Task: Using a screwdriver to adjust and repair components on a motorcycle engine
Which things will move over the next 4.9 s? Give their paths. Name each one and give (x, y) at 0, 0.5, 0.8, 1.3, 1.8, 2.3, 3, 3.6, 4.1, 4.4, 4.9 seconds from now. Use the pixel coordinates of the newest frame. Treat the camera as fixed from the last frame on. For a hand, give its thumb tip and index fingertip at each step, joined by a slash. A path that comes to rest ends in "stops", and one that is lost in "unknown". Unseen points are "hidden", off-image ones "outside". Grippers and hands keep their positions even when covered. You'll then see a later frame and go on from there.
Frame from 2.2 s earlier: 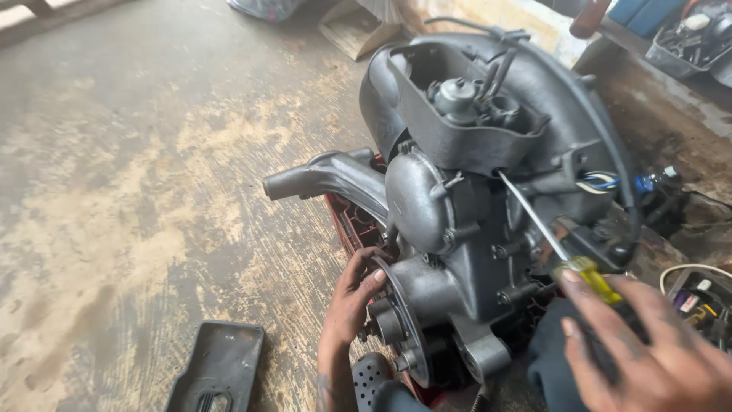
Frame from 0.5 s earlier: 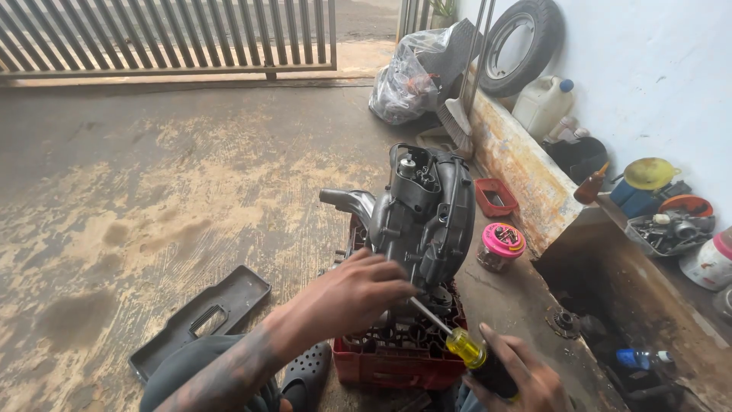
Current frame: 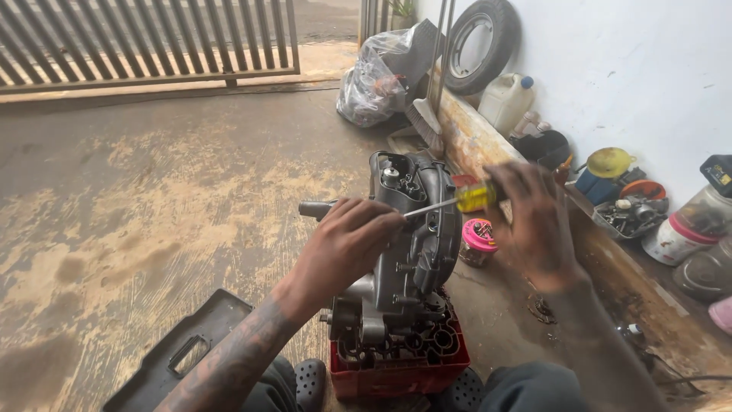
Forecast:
yellow and black screwdriver: (474, 198) (527, 218) (501, 220) (487, 221) (486, 223) (516, 212) (511, 212) (514, 212) (509, 208) (525, 203) (517, 202)
left hand: (394, 232)/(407, 224) (374, 299)/(379, 279) (392, 285)/(393, 257) (384, 254)/(373, 231) (381, 258)/(368, 228) (382, 259)/(368, 228) (382, 262)/(369, 231) (384, 270)/(368, 229) stops
right hand: (488, 207)/(488, 169) (519, 234)/(524, 212) (498, 235)/(501, 212) (489, 238)/(491, 214) (491, 235)/(489, 215) (522, 214)/(527, 198) (529, 212)/(525, 195) (518, 224)/(529, 202) (512, 221)/(523, 200) (514, 217)/(530, 197) (514, 215)/(529, 195)

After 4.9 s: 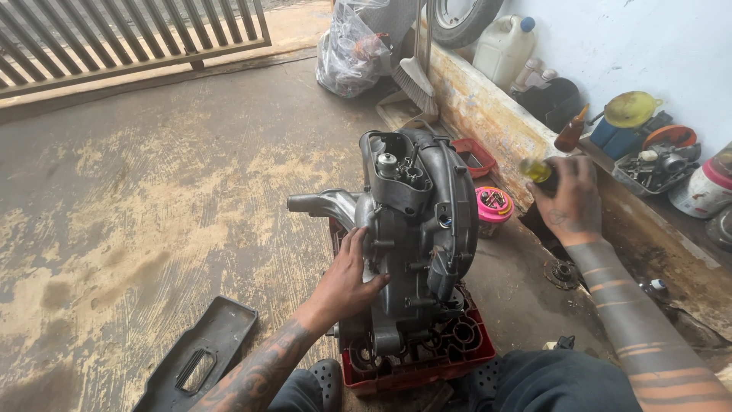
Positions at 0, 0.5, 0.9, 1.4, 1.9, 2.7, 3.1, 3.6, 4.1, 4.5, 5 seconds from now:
yellow and black screwdriver: (534, 171) (554, 161) (545, 163) (530, 170) (544, 166) (548, 165) (554, 162) (555, 157) (528, 175) (536, 175) (557, 161)
right hand: (531, 186)/(549, 161) (535, 178)/(561, 159) (532, 177)/(556, 157) (530, 190)/(546, 163) (535, 181)/(559, 158) (537, 181)/(557, 162) (544, 175)/(566, 154) (539, 176)/(559, 153) (539, 185)/(543, 162) (544, 180)/(550, 162) (546, 175)/(568, 154)

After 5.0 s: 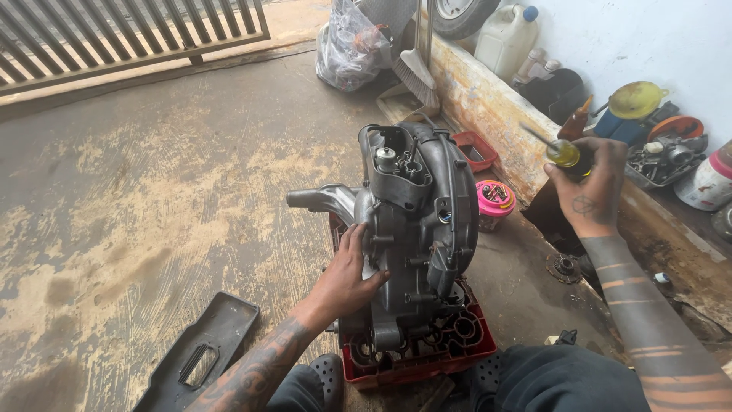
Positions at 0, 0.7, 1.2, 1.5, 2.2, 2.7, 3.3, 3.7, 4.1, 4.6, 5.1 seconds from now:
yellow and black screwdriver: (562, 153) (543, 166) (548, 156) (564, 150) (580, 160) (523, 191) (463, 185) (460, 188) (452, 191) (445, 183) (438, 174)
left hand: (387, 273)/(364, 224) (389, 274)/(366, 223) (388, 274)/(365, 223) (388, 273)/(365, 223) (376, 273)/(364, 237) (371, 234)/(363, 199) (381, 215)/(377, 198) (384, 212)/(380, 198) stops
right hand: (550, 168)/(574, 146) (540, 175)/(558, 151) (539, 175)/(560, 149) (550, 168)/(577, 146) (585, 201)/(552, 167) (533, 222)/(542, 185) (483, 193)/(498, 165) (481, 197)/(497, 169) (474, 205)/(484, 169) (466, 192)/(485, 135) (457, 165)/(499, 129)

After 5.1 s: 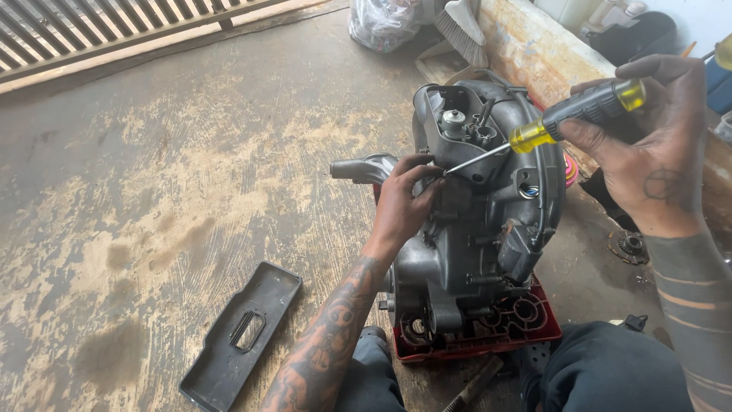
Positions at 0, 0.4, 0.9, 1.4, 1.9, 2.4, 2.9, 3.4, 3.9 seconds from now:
right hand: (559, 126)/(628, 75) (569, 123)/(613, 66) (569, 118)/(596, 55) (577, 105)/(606, 52) (558, 103)/(619, 43) (551, 121)/(604, 48) (549, 128)/(583, 64) (546, 117)/(593, 71) (541, 113)/(583, 64)

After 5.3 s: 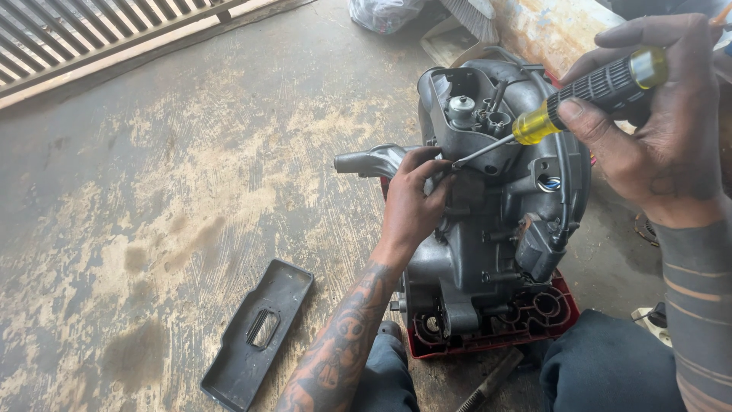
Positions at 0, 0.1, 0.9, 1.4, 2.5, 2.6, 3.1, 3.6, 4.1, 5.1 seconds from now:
yellow and black screwdriver: (534, 126) (534, 126) (535, 126) (534, 127) (548, 113) (541, 110) (533, 112) (535, 121) (552, 125) (518, 134)
left hand: (453, 176)/(454, 166) (454, 176)/(454, 166) (454, 176)/(452, 165) (455, 176)/(454, 166) (476, 159)/(468, 157) (475, 159)/(468, 158) (473, 162)/(467, 157) (470, 167)/(471, 153) (475, 165)/(468, 161) (453, 179)/(447, 172)
right hand: (565, 104)/(614, 39) (565, 104)/(614, 41) (547, 100)/(613, 40) (536, 88)/(607, 66) (599, 111)/(656, 26) (582, 99)/(640, 23) (565, 90)/(648, 21) (544, 104)/(664, 40) (559, 115)/(659, 48) (550, 108)/(607, 49)

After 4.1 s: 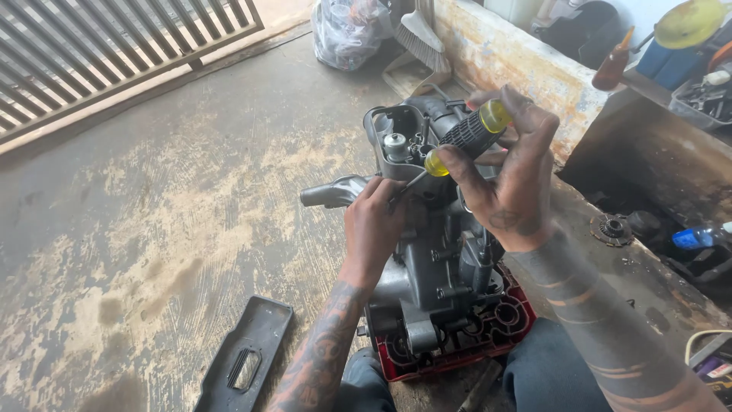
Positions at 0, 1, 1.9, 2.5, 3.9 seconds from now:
yellow and black screwdriver: (440, 161) (425, 168) (436, 165) (447, 159) (435, 160)
left hand: (410, 193)/(404, 190) (393, 207)/(388, 201) (389, 233)/(389, 217) (379, 224)/(372, 207) (403, 205)/(402, 187)
right hand: (445, 152)/(504, 98) (443, 145)/(477, 97) (468, 143)/(485, 98) (491, 138)/(513, 83) (473, 138)/(483, 90)

